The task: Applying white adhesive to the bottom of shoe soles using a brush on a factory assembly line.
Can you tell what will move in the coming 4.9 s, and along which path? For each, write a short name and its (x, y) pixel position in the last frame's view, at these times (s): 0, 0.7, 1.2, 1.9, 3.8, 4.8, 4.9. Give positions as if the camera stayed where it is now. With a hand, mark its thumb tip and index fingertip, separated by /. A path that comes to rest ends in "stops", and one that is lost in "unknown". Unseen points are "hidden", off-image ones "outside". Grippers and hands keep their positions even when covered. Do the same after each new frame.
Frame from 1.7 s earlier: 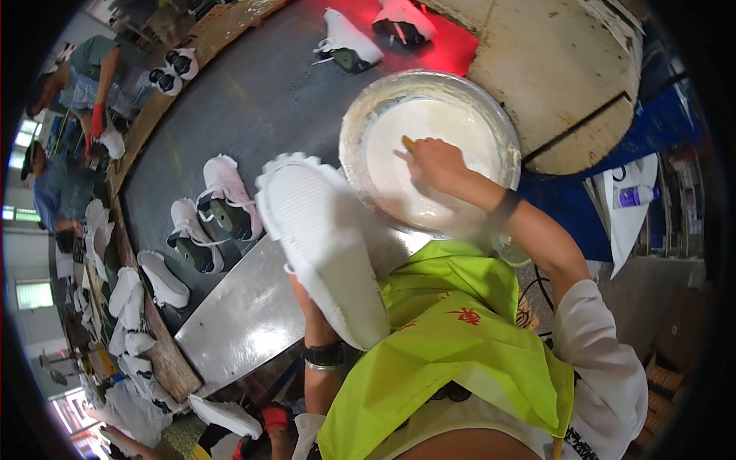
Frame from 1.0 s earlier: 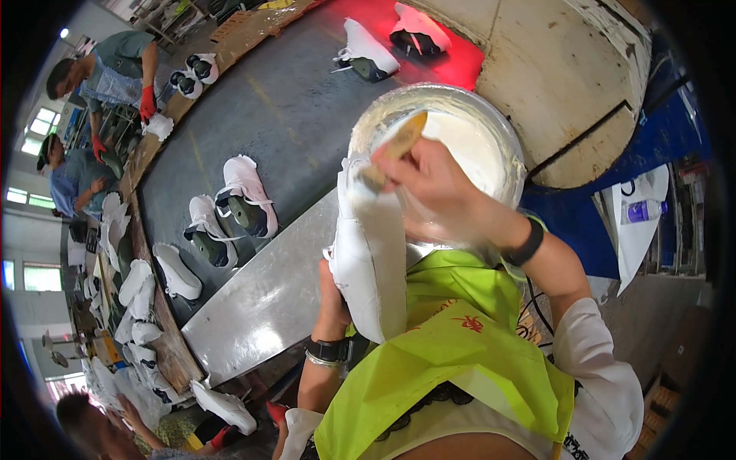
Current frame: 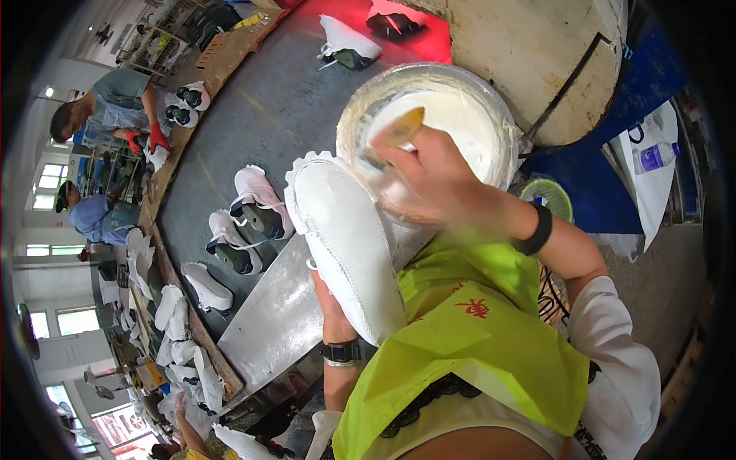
wooden-handled glue brush: (392, 136) (348, 124) (322, 172) (336, 189) (455, 128) (442, 176) (430, 157)
white and dark green sneaker: (345, 247) (346, 251) (362, 257) (363, 256) (331, 56) stops
white and dark green sneaker: (261, 204) (261, 204) (261, 204) (261, 204) (265, 186) (322, 275) (339, 274)
left hand: (313, 255)/(340, 234) (312, 263)/(341, 241) (318, 261)/(344, 243) (320, 258)/(346, 241) (243, 184)/(229, 212) (314, 291)/(329, 273) (338, 298)/(353, 283)
right hand: (383, 161)/(381, 155) (340, 144)/(335, 139) (325, 190)/(317, 180) (339, 207)/(336, 198) (454, 130)/(448, 124) (438, 178)/(430, 171) (424, 161)/(419, 154)

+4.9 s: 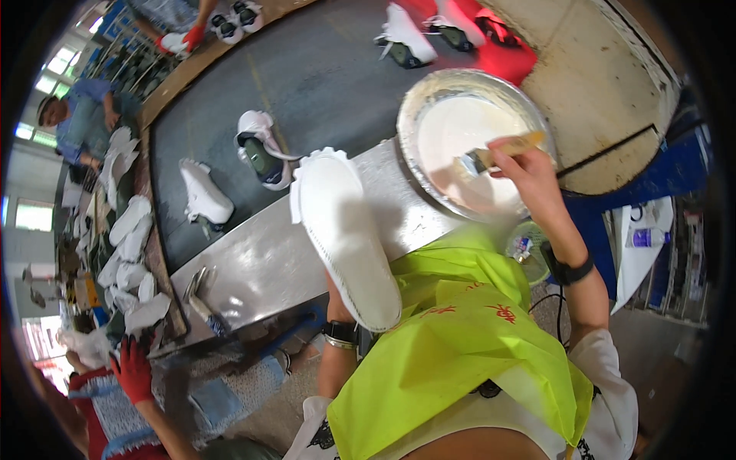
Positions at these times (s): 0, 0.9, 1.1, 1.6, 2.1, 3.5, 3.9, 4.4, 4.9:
wooden-handled glue brush: (500, 152) (449, 99) (447, 122) (477, 119) (443, 92) (456, 91) (438, 132) (457, 138) (471, 127)
white and dark green sneaker: (345, 238) (410, 191) (416, 196) (391, 195) (343, 204) (414, 212) (409, 233) (401, 211) (391, 168)
left hand: (335, 264)/(352, 253) (367, 202)/(393, 201) (372, 201)/(399, 204) (347, 201)/(376, 196) (156, 349)/(145, 336) (370, 215)/(390, 222) (365, 220)/(384, 231) (373, 214)/(394, 222) (349, 175)/(375, 169)
right hand: (497, 152)/(489, 146) (443, 105)/(435, 103) (438, 131)/(427, 128) (469, 121)/(459, 123) (438, 91)/(433, 89) (448, 109)/(442, 104) (437, 151)/(433, 149) (456, 141)/(450, 133) (455, 132)/(454, 122)

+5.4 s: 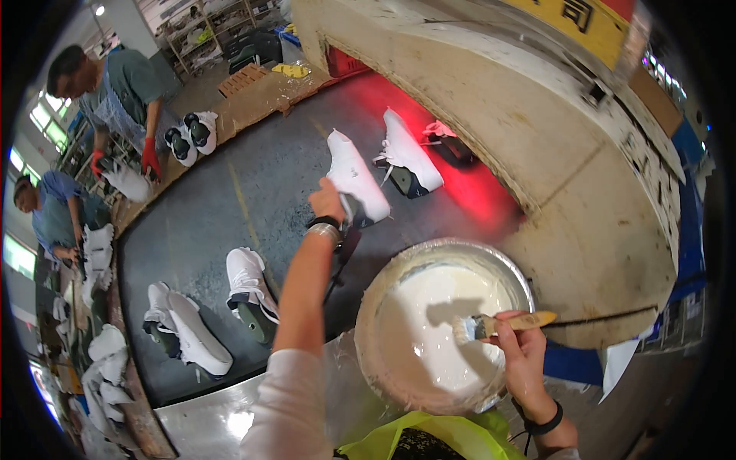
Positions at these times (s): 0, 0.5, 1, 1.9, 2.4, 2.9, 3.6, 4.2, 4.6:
wooden-handled glue brush: (504, 324) (495, 330) (483, 355) (490, 356) (439, 302) (444, 327) (439, 340) (420, 408) (382, 416)
white and dark green sneaker: (354, 179) (383, 171) stops
white and dark green sneaker: (252, 292) (252, 292) (250, 289) (233, 301) (281, 411) (362, 410) (360, 412) (363, 414) (366, 424)
left hand: (327, 177)/(324, 192) (313, 266)/(289, 236) (242, 281)/(230, 311) (224, 303)/(239, 293) (300, 429)/(322, 411) (329, 414)/(369, 400) (320, 412)/(358, 396) (321, 409)/(354, 393) (322, 412)/(352, 406)
right hand: (502, 322)/(498, 316) (495, 331)/(488, 324) (485, 353)/(477, 345) (481, 358)/(474, 348) (433, 311)/(438, 300) (437, 337)/(431, 323) (425, 349)/(425, 343) (409, 424)/(402, 415) (375, 431)/(372, 414)

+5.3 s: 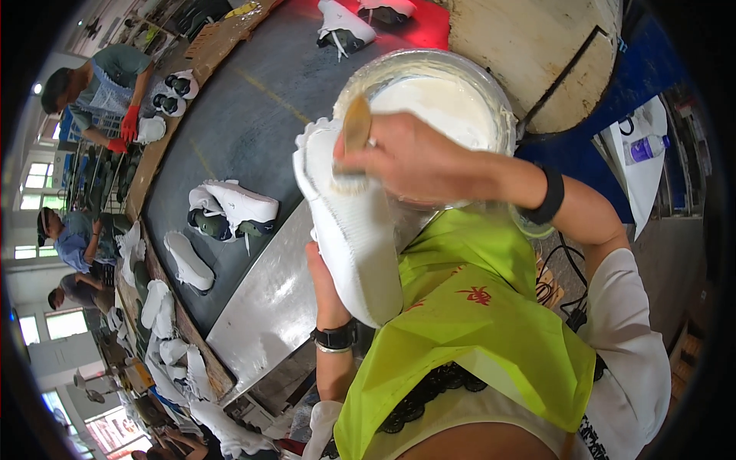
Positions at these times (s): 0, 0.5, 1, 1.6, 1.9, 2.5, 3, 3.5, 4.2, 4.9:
wooden-handled glue brush: (354, 140) (415, 113) (441, 107) (441, 85) (447, 99) (451, 91) (471, 97) (463, 105) (430, 103) (354, 102)
white and dark green sneaker: (348, 224) (326, 225) (281, 104) (307, 48) stops
white and dark green sneaker: (244, 208) (244, 208) (244, 208) (244, 208) (263, 188) (257, 158) (276, 162) (273, 176) (335, 235) (366, 223)
left hand: (317, 238)/(349, 219) (308, 241)/(328, 224) (257, 123)/(287, 112) (292, 102)/(258, 100) (251, 208)/(265, 214) (238, 179)/(256, 179) (251, 173)/(268, 182) (264, 196)/(280, 181) (334, 245)/(350, 231) (347, 240)/(376, 226)
right hand: (347, 159)/(341, 152) (395, 129)/(392, 127) (430, 113)/(428, 110) (440, 80)/(436, 81) (445, 93)/(439, 95) (449, 88)/(444, 89) (464, 97)/(457, 94) (459, 103)/(451, 100) (424, 108)/(425, 108) (345, 107)/(345, 108)

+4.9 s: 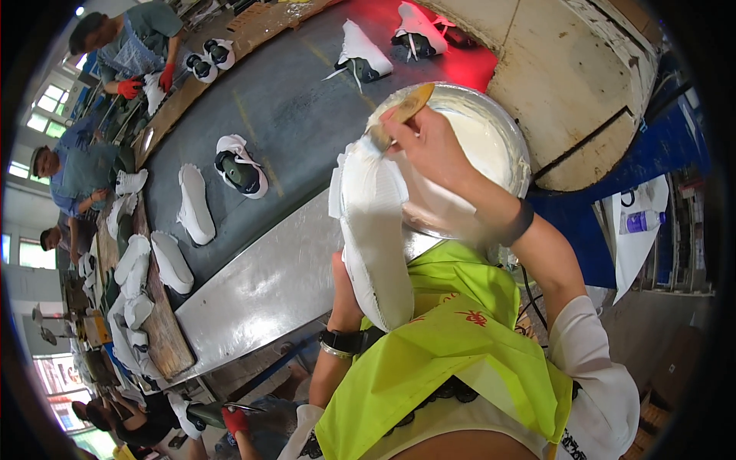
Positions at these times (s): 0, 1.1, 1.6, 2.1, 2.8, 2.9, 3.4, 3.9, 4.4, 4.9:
wooden-handled glue brush: (394, 120) (360, 171) (412, 187) (370, 195) (452, 151) (467, 146) (461, 129) (469, 145) (490, 141) (493, 152)
white and dark green sneaker: (373, 236) (368, 250) (350, 234) (355, 230) (310, 122) (321, 98) (350, 58) stops
white and dark green sneaker: (240, 167) (240, 167) (240, 167) (240, 167) (240, 167) (240, 167) (240, 167) (249, 150) (248, 135) (270, 160)
left hand: (348, 248)/(378, 241) (335, 245)/(364, 234) (327, 245)/(355, 235) (324, 244)/(350, 232) (282, 140)/(310, 129) (294, 110)/(317, 105) (312, 97)/(289, 92) (254, 168)/(236, 176) (258, 142)/(239, 150) (258, 185)/(264, 181)
right hand: (387, 122)/(384, 122) (352, 190)/(361, 184) (403, 193)/(404, 190) (368, 206)/(360, 199) (449, 152)/(444, 147) (462, 148)/(458, 144) (461, 126)/(457, 126) (469, 144)/(462, 143) (489, 138)/(485, 139) (488, 152)/(482, 146)

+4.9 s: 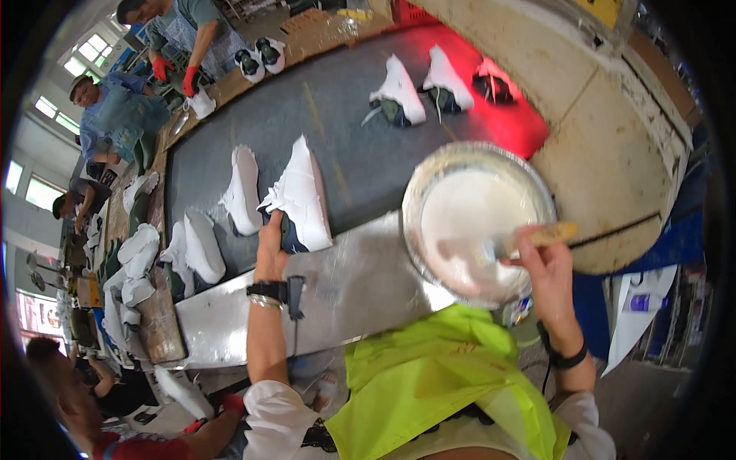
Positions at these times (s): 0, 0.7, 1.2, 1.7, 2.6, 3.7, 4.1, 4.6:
wooden-handled glue brush: (527, 240) (468, 208) (440, 183) (462, 194) (425, 213) (424, 266) (421, 260) (418, 228)
white and dark green sneaker: (300, 197) (349, 275) (388, 278) (387, 278) (386, 282) (368, 281) (371, 281) (330, 275)
left hand: (281, 213)/(287, 208) (349, 321)/(363, 310) (378, 304)/(388, 289) (376, 303)/(385, 286) (386, 323)/(378, 300) (353, 307)/(356, 287) (355, 309)/(356, 288) (350, 233)/(363, 222)
right hand: (523, 240)/(517, 231) (471, 222)/(476, 222) (432, 188)/(428, 183) (457, 193)/(453, 195) (416, 227)/(413, 218) (416, 267)/(410, 258) (413, 263)/(405, 253) (430, 246)/(419, 239)

